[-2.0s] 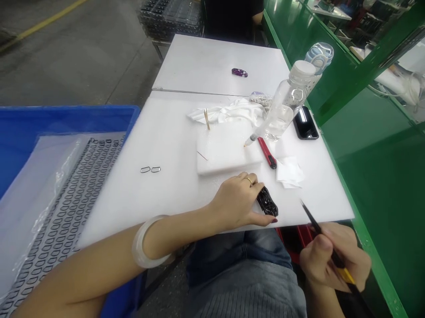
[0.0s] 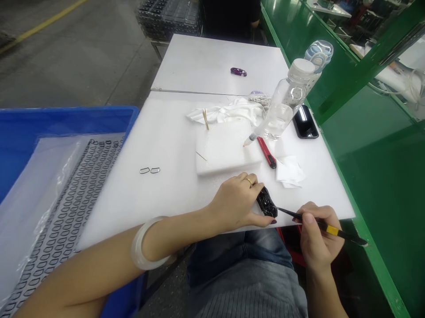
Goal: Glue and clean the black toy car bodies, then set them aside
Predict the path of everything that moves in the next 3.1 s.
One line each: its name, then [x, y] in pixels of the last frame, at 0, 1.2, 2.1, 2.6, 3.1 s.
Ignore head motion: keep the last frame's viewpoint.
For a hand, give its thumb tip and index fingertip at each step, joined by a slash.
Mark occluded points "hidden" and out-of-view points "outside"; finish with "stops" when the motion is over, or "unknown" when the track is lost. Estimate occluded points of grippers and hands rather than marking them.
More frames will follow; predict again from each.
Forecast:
black tool with yellow band: [324, 227] [266, 166] stops
white tissue: [290, 170] [286, 171] [299, 182] [336, 140] [379, 91]
clear bottle with white cap: [286, 101] [286, 101] [286, 101] [286, 101] [327, 104]
left hand: [274, 223]/[258, 194] [264, 224]/[260, 189] [265, 225]/[260, 190] [263, 225]/[261, 189] [277, 218]/[265, 182]
right hand: [304, 214]/[304, 217] [287, 157]/[291, 165] [311, 164]/[314, 175] [350, 42]/[333, 70] [372, 84]/[373, 82]

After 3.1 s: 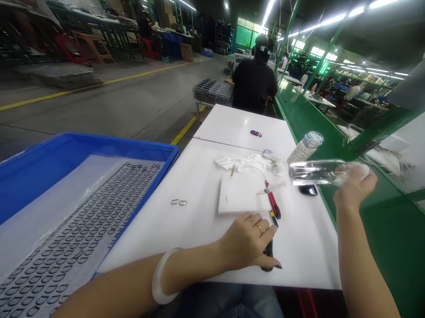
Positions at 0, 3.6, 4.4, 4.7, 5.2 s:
white tissue: [355, 171] [322, 247] [254, 249] [267, 251] [293, 248]
clear bottle with white cap: [320, 172] [293, 170] stops
left hand: [282, 272]/[272, 231] [223, 237]/[220, 234] [257, 252]/[253, 249] [260, 257]/[255, 251] [261, 258]/[258, 254]
right hand: [349, 166]/[350, 164] [328, 234]/[325, 247] [263, 257]/[253, 251] [272, 260]/[265, 257] [298, 254]/[293, 252]

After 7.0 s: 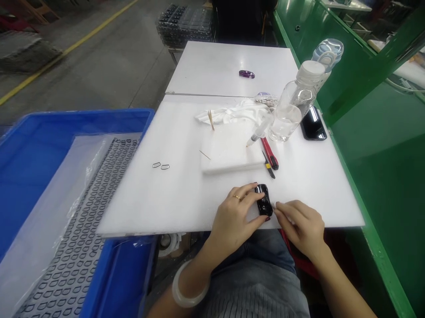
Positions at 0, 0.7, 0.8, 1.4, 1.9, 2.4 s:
black toy car body: [264, 201] [262, 201] [262, 201] [324, 190] hidden hidden
white tissue: [274, 208] [312, 179] [310, 178] [313, 184] stops
left hand: [260, 214]/[264, 196] [260, 205]/[264, 197] [260, 204]/[264, 198] [248, 203]/[256, 202] [252, 206]/[258, 209] [256, 213]/[259, 207]
right hand: [276, 211]/[270, 211] [322, 181]/[320, 178] [317, 183]/[315, 179] [321, 194]/[332, 180] [368, 185]/[370, 183] [335, 112]/[323, 121]

